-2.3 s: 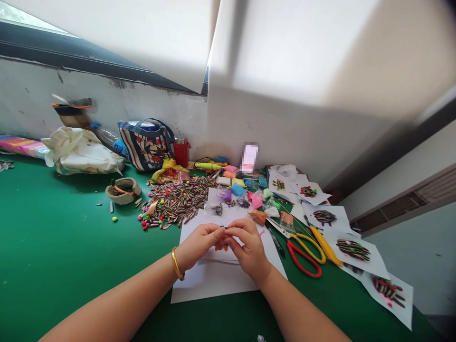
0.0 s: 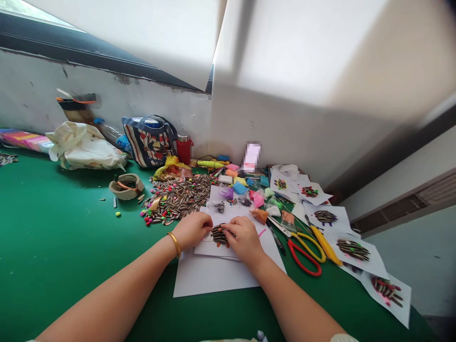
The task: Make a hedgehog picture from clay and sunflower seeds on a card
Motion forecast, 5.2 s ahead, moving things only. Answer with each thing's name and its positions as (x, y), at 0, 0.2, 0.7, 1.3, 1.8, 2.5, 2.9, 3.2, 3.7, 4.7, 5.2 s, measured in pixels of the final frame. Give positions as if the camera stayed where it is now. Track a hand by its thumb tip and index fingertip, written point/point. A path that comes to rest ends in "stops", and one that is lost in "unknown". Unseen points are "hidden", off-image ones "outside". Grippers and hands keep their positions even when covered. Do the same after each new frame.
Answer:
bag of pink clay: (258, 199) (258, 199) (258, 199) (257, 198) (241, 199) (231, 230) (233, 232) (233, 229) (233, 235) (236, 230) (236, 231)
left hand: (208, 228)/(211, 230) (208, 228)/(211, 230) (208, 228)/(211, 230) (208, 226)/(211, 229) (217, 216)/(218, 217) (227, 223)/(223, 225) (227, 228)/(225, 231) (222, 223)/(221, 227) (227, 236)/(232, 232) (226, 232)/(231, 225) (224, 229)/(226, 229)
right hand: (226, 230)/(220, 227) (226, 233)/(221, 231) (226, 233)/(220, 231) (258, 205)/(261, 200) (243, 204)/(241, 195) (225, 237)/(223, 224) (224, 238)/(227, 230) (231, 235)/(231, 221) (231, 234)/(228, 216) (233, 230)/(229, 229) (232, 230)/(230, 230)

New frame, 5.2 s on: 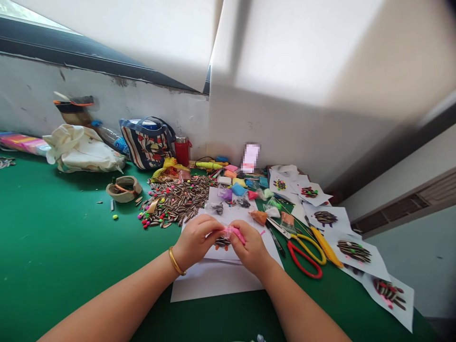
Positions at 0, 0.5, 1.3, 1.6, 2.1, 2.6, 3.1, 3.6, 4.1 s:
bag of pink clay: (234, 234) (234, 232) (234, 231) (233, 232) (244, 217) stops
small pink clay ball: hidden hidden hidden hidden (216, 212) (223, 225) hidden hidden hidden
left hand: (222, 231)/(224, 232) (223, 230)/(223, 226) (216, 220)/(216, 219) (221, 226)/(222, 223) (218, 216)/(218, 212) (227, 230)/(222, 232) (229, 232)/(228, 243) (229, 233)/(226, 237) (229, 232)/(226, 239)
right hand: (230, 233)/(228, 233) (230, 234)/(228, 231) (232, 232)/(230, 227) (230, 234)/(228, 229) (245, 219)/(243, 212) (226, 237)/(220, 227) (228, 237)/(224, 234) (228, 240)/(221, 233) (230, 235)/(223, 231)

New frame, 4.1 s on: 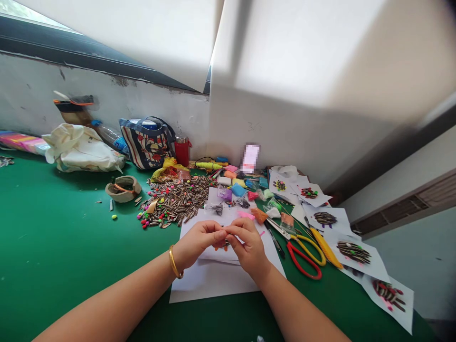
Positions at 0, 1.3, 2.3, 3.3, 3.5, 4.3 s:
small pink clay ball: hidden hidden hidden hidden (226, 232) (221, 241)
left hand: (228, 232)/(225, 240) (205, 208)/(234, 217) (198, 204)/(229, 212) (200, 206)/(231, 216) (205, 208)/(234, 219) (200, 203)/(207, 209)
right hand: (229, 235)/(222, 231) (228, 234)/(221, 218) (219, 244)/(216, 219) (228, 233)/(220, 223) (230, 229)/(226, 229) (223, 239)/(222, 241)

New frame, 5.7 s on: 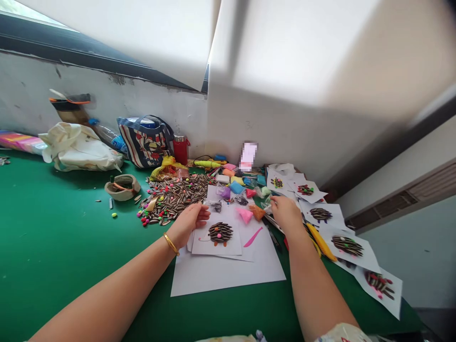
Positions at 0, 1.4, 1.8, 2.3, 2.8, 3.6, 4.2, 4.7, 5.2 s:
bag of green clay: (269, 202) (230, 225) (230, 226) (232, 226) (232, 226) (233, 225) (233, 226) (239, 219) (244, 217)
small green clay ball: hidden hidden hidden hidden hidden hidden (225, 226) (215, 210) hidden
left hand: (203, 201)/(208, 209) (225, 226)/(228, 222) (224, 231)/(228, 224) (222, 229)/(227, 224) (221, 229)/(222, 229) (223, 231)/(228, 227) (221, 227)/(222, 229) (216, 214)/(216, 208) (216, 214)/(214, 215)
right hand: (273, 202)/(269, 200) (229, 228)/(229, 226) (229, 230)/(227, 229) (226, 229)/(232, 226) (225, 228)/(231, 227) (228, 224)/(231, 228) (229, 224)/(230, 227) (235, 217)/(235, 219) (242, 216)/(238, 207)

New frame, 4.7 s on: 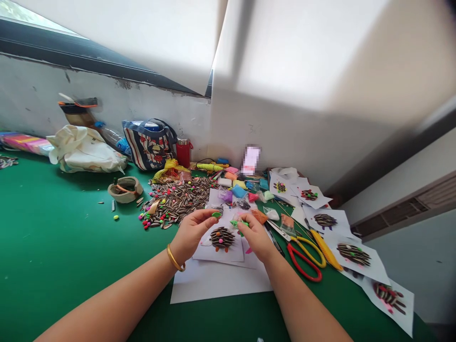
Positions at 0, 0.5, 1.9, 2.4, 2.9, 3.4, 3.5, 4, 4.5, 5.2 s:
small green clay ball: (217, 215) hidden (227, 232) hidden hidden hidden hidden hidden (221, 220) hidden
left hand: (218, 219)/(218, 213) (218, 219)/(216, 219) (228, 230)/(224, 235) (227, 230)/(226, 237) (226, 229)/(225, 238) (227, 231)/(225, 239) (227, 230)/(225, 238) (209, 211)/(228, 216) (198, 204)/(228, 210) (199, 204)/(225, 212)
right hand: (238, 222)/(237, 224) (244, 221)/(240, 212) (228, 235)/(225, 233) (228, 235)/(223, 231) (225, 236)/(221, 231) (226, 235)/(221, 231) (227, 235)/(221, 231) (212, 250)/(213, 221) (217, 246)/(217, 216) (215, 248)/(213, 223)

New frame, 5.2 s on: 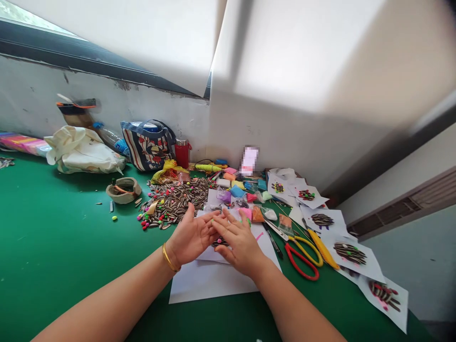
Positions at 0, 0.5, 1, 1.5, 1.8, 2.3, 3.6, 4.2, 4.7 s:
bag of pink clay: (247, 214) (247, 214) (247, 214) (247, 214) (247, 214) (247, 214) (247, 214) (244, 213) (226, 218)
small green clay ball: hidden hidden hidden (231, 230) (232, 233) (229, 237) stops
left hand: (198, 204)/(224, 212) (201, 206)/(227, 217) (202, 207)/(230, 219) (193, 201)/(204, 207) (195, 204)/(205, 210) (198, 204)/(205, 210) (198, 203)/(206, 211) (202, 205)/(209, 213) (219, 224)/(220, 216)
right hand: (214, 248)/(211, 222) (218, 243)/(213, 222) (225, 231)/(218, 225) (234, 232)/(231, 230) (235, 237)/(232, 235) (231, 238)/(228, 237) (230, 237)/(227, 236) (249, 213)/(248, 212) (236, 224)/(229, 216)

